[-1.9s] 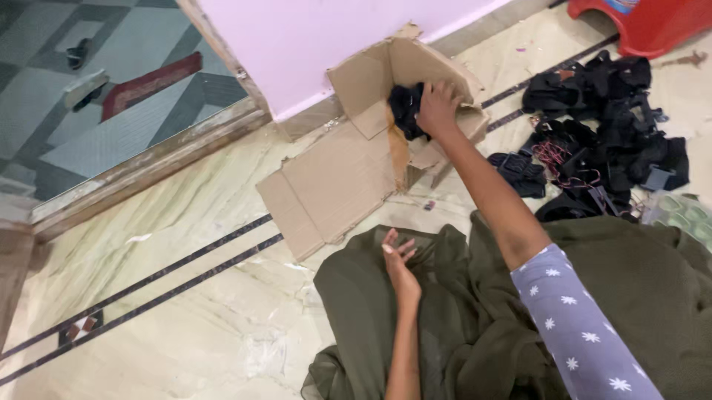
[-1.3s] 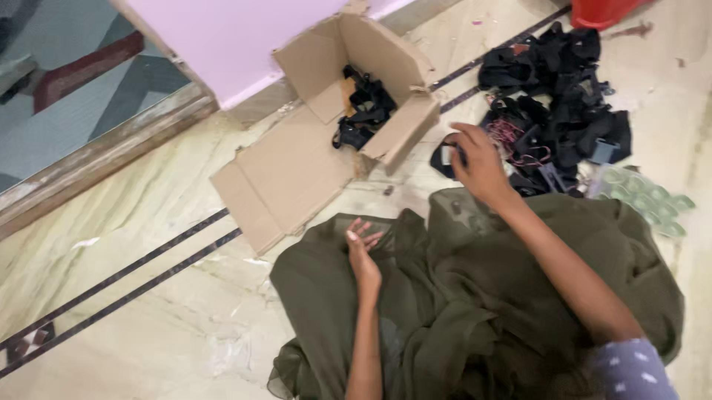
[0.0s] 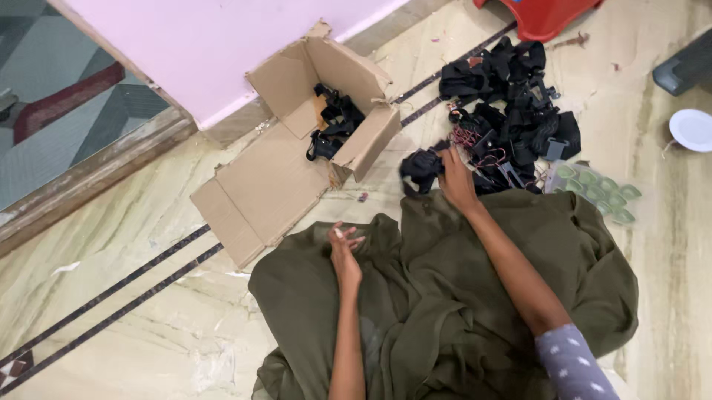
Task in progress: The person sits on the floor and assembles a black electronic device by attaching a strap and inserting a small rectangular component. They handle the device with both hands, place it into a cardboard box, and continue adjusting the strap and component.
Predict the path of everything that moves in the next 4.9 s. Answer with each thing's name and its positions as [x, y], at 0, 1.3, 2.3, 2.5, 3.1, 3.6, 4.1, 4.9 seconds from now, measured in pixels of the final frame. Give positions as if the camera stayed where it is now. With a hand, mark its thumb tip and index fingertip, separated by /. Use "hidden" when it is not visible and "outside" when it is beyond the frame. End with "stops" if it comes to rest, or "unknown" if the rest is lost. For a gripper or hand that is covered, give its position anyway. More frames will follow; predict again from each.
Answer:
black head-strap mount with phone holder: [423, 169] [373, 238] [376, 236] [375, 236] [374, 236] [384, 226] [375, 221] [361, 234]
small black rectangular clamp piece with screw: hidden [413, 218] [417, 217] [418, 217] [418, 218] [427, 207] [417, 214] [409, 224]
left hand: [338, 235]/[342, 222] [403, 239]/[389, 219] [403, 241]/[394, 222] [403, 240]/[394, 223] [403, 241]/[394, 223] [403, 237]/[387, 219] [403, 247]/[389, 220] [378, 231]/[368, 218]
right hand: [443, 174]/[440, 157] [422, 217]/[421, 209] [431, 211]/[429, 201] [435, 208]/[433, 195] [434, 218]/[426, 200] [441, 204]/[443, 197] [432, 212]/[429, 208] [429, 227]/[424, 218]

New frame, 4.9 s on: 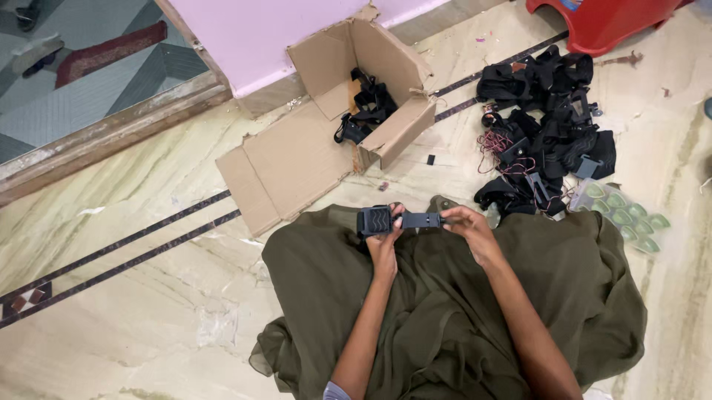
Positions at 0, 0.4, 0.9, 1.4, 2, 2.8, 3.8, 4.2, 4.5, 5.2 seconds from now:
right hand: [449, 226]/[445, 216] [451, 223]/[448, 213] [451, 217]/[447, 210] [447, 222]/[445, 207] [445, 219]/[442, 207] [452, 218]/[452, 203] [445, 220]/[448, 207] [450, 221]/[448, 203] [449, 226]/[447, 207] [454, 222]/[453, 206]

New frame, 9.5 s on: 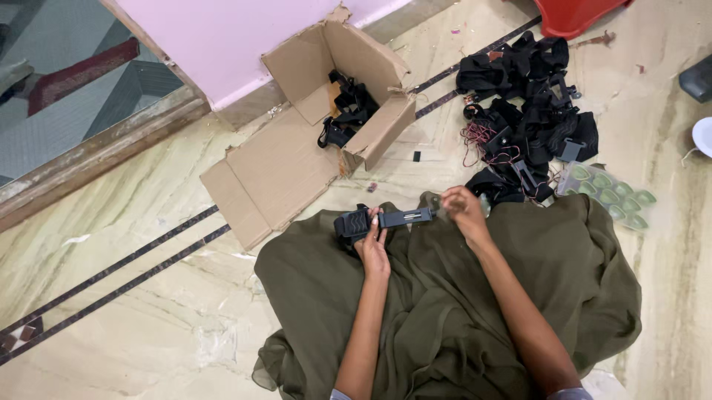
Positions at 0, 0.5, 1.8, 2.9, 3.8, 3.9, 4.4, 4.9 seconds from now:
small black rectangular clamp piece with screw: [421, 214] [420, 216] [424, 213] [422, 213] [425, 211] [426, 212] [425, 212] [418, 240]
right hand: [447, 214]/[443, 197] [446, 206]/[446, 198] [450, 212]/[446, 201] [439, 212]/[441, 197] [460, 203]/[456, 188] [459, 207]/[456, 193] [449, 212]/[447, 195] [421, 231]/[425, 221]

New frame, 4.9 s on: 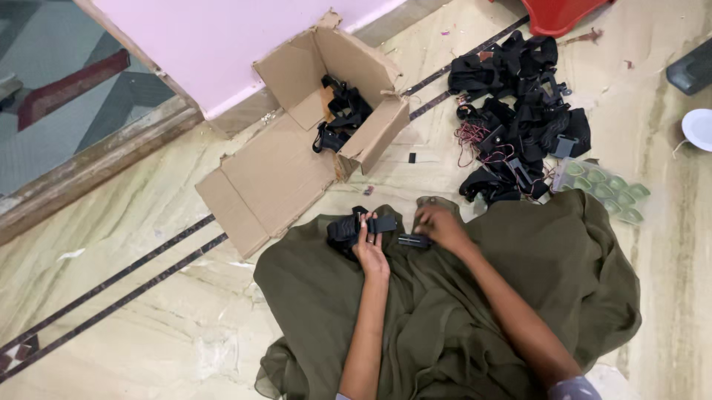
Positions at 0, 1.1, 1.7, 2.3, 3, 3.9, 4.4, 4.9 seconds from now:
small black rectangular clamp piece with screw: [414, 240] [414, 221] [414, 222] [415, 224] [415, 225] [417, 225] [421, 225] [408, 215]
left hand: [363, 226]/[364, 214] [383, 224]/[361, 215] [389, 224]/[370, 210] [396, 226]/[370, 211] [402, 230]/[372, 210] [406, 231]/[377, 207] [403, 229]/[372, 208] [392, 225]/[360, 210]
right hand: [417, 231]/[420, 221] [419, 223]/[417, 214] [417, 223]/[415, 215] [416, 225]/[415, 218] [417, 225]/[414, 219] [421, 223]/[418, 218] [427, 206]/[415, 205] [427, 218]/[426, 207]

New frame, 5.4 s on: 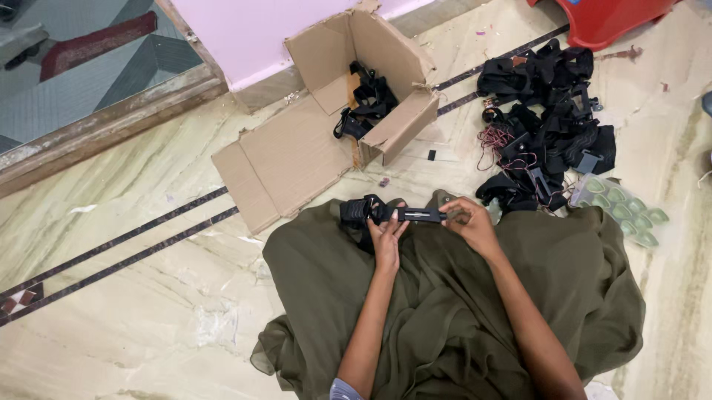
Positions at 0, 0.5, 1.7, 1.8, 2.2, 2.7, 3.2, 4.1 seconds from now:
small black rectangular clamp piece with screw: [424, 216] [426, 224] [437, 224] [446, 208] [438, 205] [422, 212] stops
right hand: [444, 223]/[442, 210] [447, 216]/[444, 208] [431, 229]/[428, 214] [444, 219]/[442, 203] [455, 206]/[455, 204] [439, 217]/[442, 208] [437, 218]/[441, 209] [434, 220]/[439, 213]

